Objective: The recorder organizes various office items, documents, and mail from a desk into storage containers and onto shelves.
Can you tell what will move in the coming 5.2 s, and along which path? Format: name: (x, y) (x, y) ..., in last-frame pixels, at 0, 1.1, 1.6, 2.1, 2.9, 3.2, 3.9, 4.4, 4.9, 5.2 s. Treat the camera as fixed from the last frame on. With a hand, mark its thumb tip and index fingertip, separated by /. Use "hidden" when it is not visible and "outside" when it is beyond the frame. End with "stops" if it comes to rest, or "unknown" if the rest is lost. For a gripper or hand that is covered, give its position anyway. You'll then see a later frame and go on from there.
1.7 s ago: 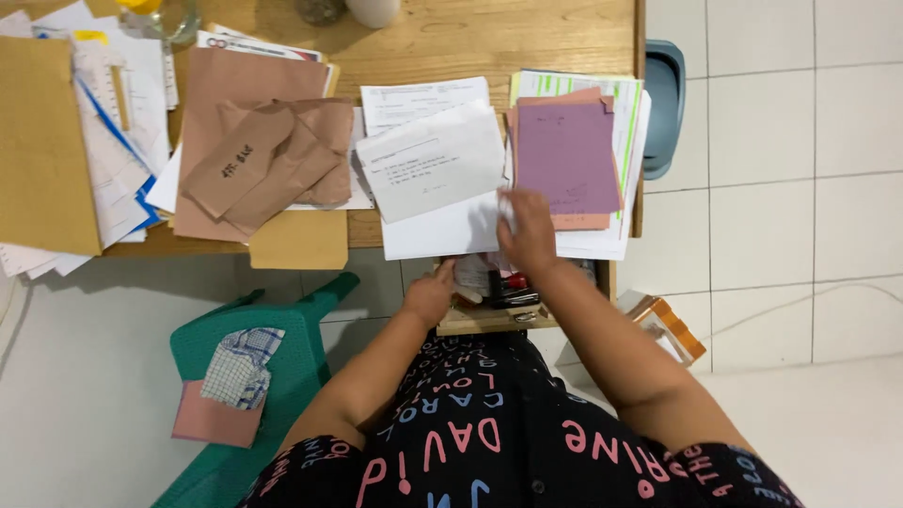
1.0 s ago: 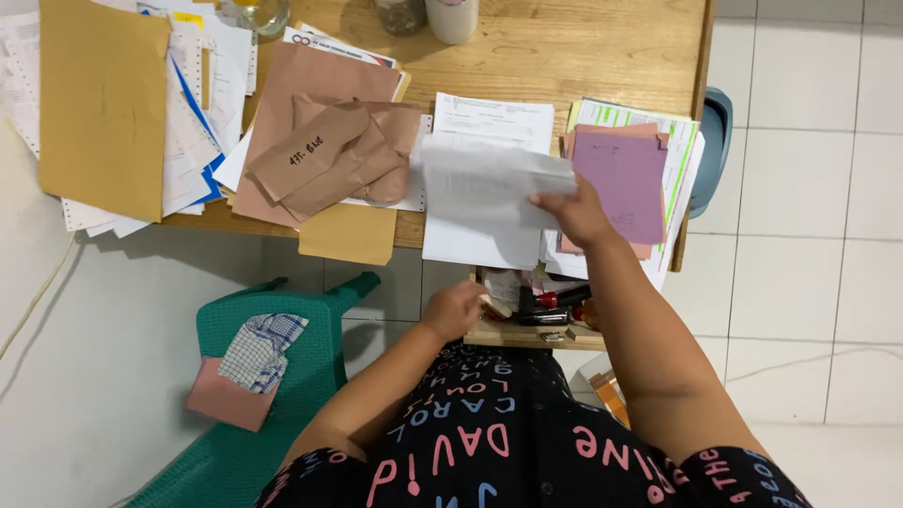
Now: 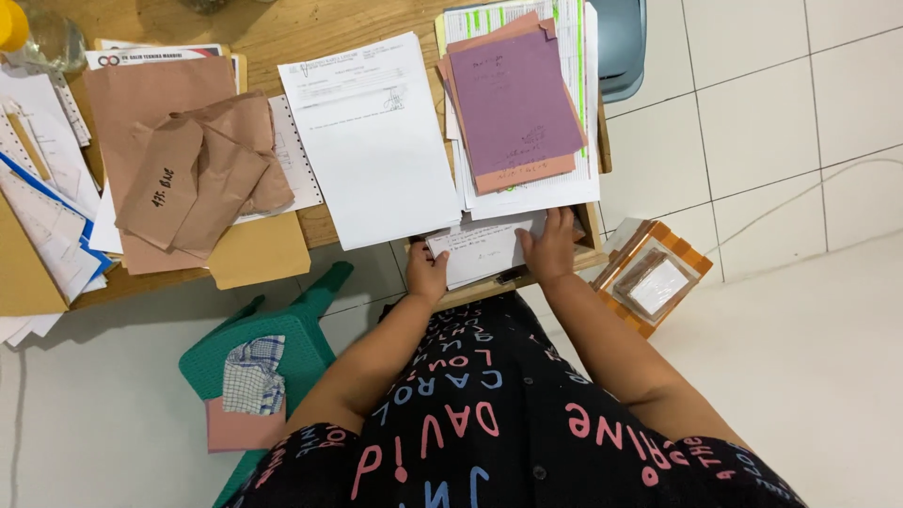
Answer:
white envelope with handwriting: (487, 248) (476, 256) (486, 258) (500, 261) (500, 261) (500, 261) (500, 261) (505, 248) (492, 243) (492, 243)
white printed document: (370, 141) (374, 143) (415, 196) (515, 310) (515, 265) (610, 291) (516, 108) stops
left hand: (446, 253)/(427, 242) (358, 178)/(308, 170) (361, 231)/(367, 209) (471, 319)/(477, 319) (469, 291)/(470, 284) (504, 303)/(504, 308) (470, 190)/(453, 160) (461, 249)/(453, 238) (435, 261)/(396, 252) (432, 276)/(437, 282)
right hand: (520, 231)/(548, 201) (510, 235)/(506, 228) (505, 204)/(485, 191) (547, 309)/(549, 291) (561, 263)/(565, 241) (614, 308)/(610, 276) (591, 144)/(603, 116) (566, 250)/(565, 240) (589, 248)/(617, 221) (583, 252)/(584, 246)

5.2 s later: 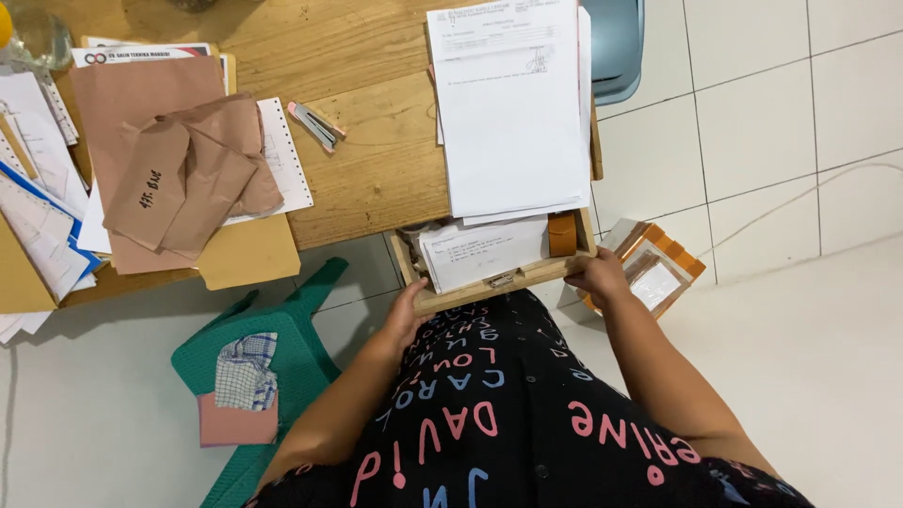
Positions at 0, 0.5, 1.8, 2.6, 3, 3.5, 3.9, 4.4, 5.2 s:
white envelope with handwriting: (484, 251) (484, 251) (484, 251) (484, 251) (472, 237) (476, 235) (480, 239) (458, 228) (486, 241)
wooden desk drawer: (497, 262) (495, 244) (494, 230) (489, 247) (489, 249) (492, 247) (498, 247) (492, 233) (493, 255)
left hand: (422, 279)/(428, 285) (422, 262)/(415, 256) (427, 261)/(408, 206) (429, 287)/(433, 271) (460, 279)/(467, 236) (458, 287)/(465, 237) (458, 284)/(449, 220) (452, 264)/(457, 243) (454, 293)/(469, 239)
right hand: (573, 258)/(575, 251) (579, 231)/(590, 223) (570, 227)/(563, 220) (578, 238)/(594, 224) (535, 225)/(531, 218) (565, 239)/(582, 209) (549, 254)/(587, 194) (548, 242)/(558, 217) (554, 242)/(570, 223)

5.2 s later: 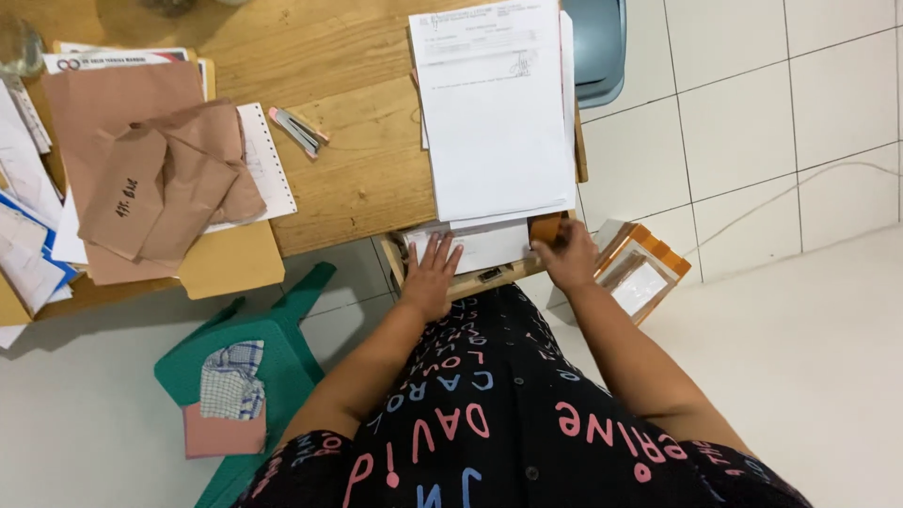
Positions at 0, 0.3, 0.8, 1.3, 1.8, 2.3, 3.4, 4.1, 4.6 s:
brown tape roll: (546, 229) (599, 261) hidden hidden hidden (543, 305) (538, 292) (580, 293) (547, 277)
clear tape roll: hidden hidden hidden (425, 249) (366, 189) (357, 185) stops
left hand: (445, 299)/(459, 244) (445, 299)/(459, 251) (410, 250)/(410, 230) (425, 275)/(433, 263) (361, 236)/(365, 218) (446, 276)/(423, 251) (418, 254)/(408, 248) (444, 312)/(428, 264) (416, 283)/(370, 257)
right hand: (545, 246)/(560, 227) (614, 252)/(605, 245) (507, 288)/(498, 262) (477, 283)/(463, 243) (481, 265)/(475, 229) (540, 269)/(541, 266) (517, 254)/(525, 261) (554, 255)/(567, 260) (551, 247)/(544, 246)

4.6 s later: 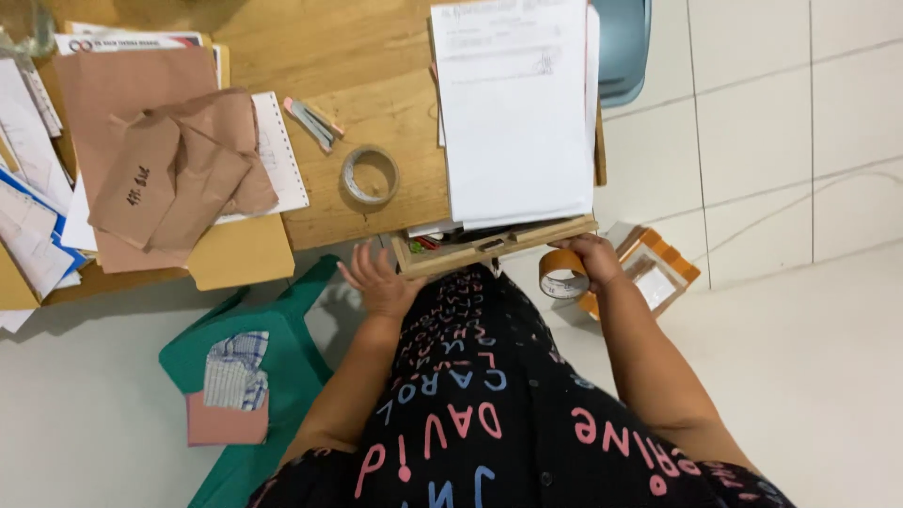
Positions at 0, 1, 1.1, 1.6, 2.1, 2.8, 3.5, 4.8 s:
brown tape roll: (563, 275) (372, 180) (381, 176) (325, 150) (114, 97) outside outside outside
clear tape roll: (370, 176) (370, 176) (376, 160) (317, 141) (97, 71) outside outside outside
left hand: (428, 275)/(383, 246) (336, 184)/(335, 175) (353, 178)/(348, 170) (329, 207)/(288, 139) (127, 110)/(24, 41) outside outside outside
right hand: (568, 243)/(560, 242) (398, 212)/(375, 215) (387, 215)/(368, 216) (305, 186)/(276, 106) outside outside outside outside

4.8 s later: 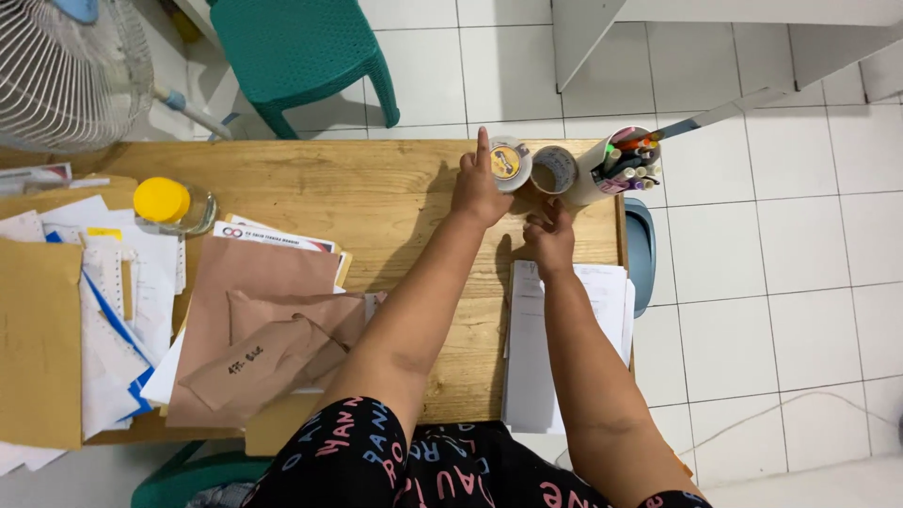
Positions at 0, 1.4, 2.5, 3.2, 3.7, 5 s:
small pink stapler: hidden (531, 286) (642, 147) (644, 153) hidden hidden
bunch of small brown envelopes: (271, 356) (271, 356) (271, 356) (271, 356) (296, 348) (342, 369)
left hand: (510, 202)/(475, 127) (269, 409)/(236, 363) (404, 450)/(387, 401) (385, 459)/(367, 413) (237, 392)/(190, 372) (291, 395)/(277, 358)
right hand: (530, 227)/(553, 195) (519, 290)/(534, 279) (632, 169)/(650, 142) (634, 186)/(663, 152) (386, 364)/(378, 336) (382, 394)/(385, 381)

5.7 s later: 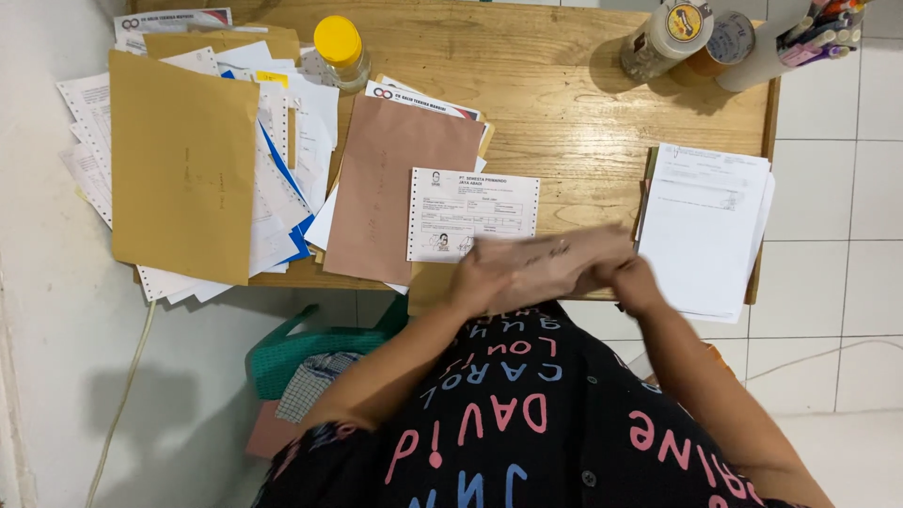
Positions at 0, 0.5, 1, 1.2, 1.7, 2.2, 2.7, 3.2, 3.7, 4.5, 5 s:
bunch of small brown envelopes: (550, 265) (600, 171) stops
perforated form with yellow envelope: (470, 226) (470, 226) (546, 247) (683, 277) (745, 230) (692, 228) stops
large brown envelope: (392, 190) (392, 190) (392, 190) (392, 190) (392, 190) (408, 190) (461, 201) (447, 215) (433, 200) (448, 217) hidden
stack of letterhead papers and envelopes: (426, 102) (426, 102) (426, 102) (426, 102) (426, 102) (426, 102) (426, 102) (426, 102) (392, 116) (403, 167) (460, 245)
left hand: (517, 273)/(504, 244) (472, 166)/(444, 144) (452, 232)/(440, 217) (530, 249)/(524, 225) (640, 264)/(632, 225) (390, 224)/(333, 199) (421, 246)/(419, 233) (389, 245)/(400, 229) (374, 216)/(356, 196) (394, 243)/(396, 229) (381, 289)/(381, 257)
right hand: (596, 265)/(594, 259) (652, 187)/(664, 177) (610, 259)/(615, 242) (647, 267)/(659, 224) (779, 222)/(788, 210) (716, 196)/(749, 174) (494, 249)/(505, 203) (494, 235)/(501, 228) (480, 230)/(490, 218) (483, 206)/(494, 184) (485, 237)/(480, 218)

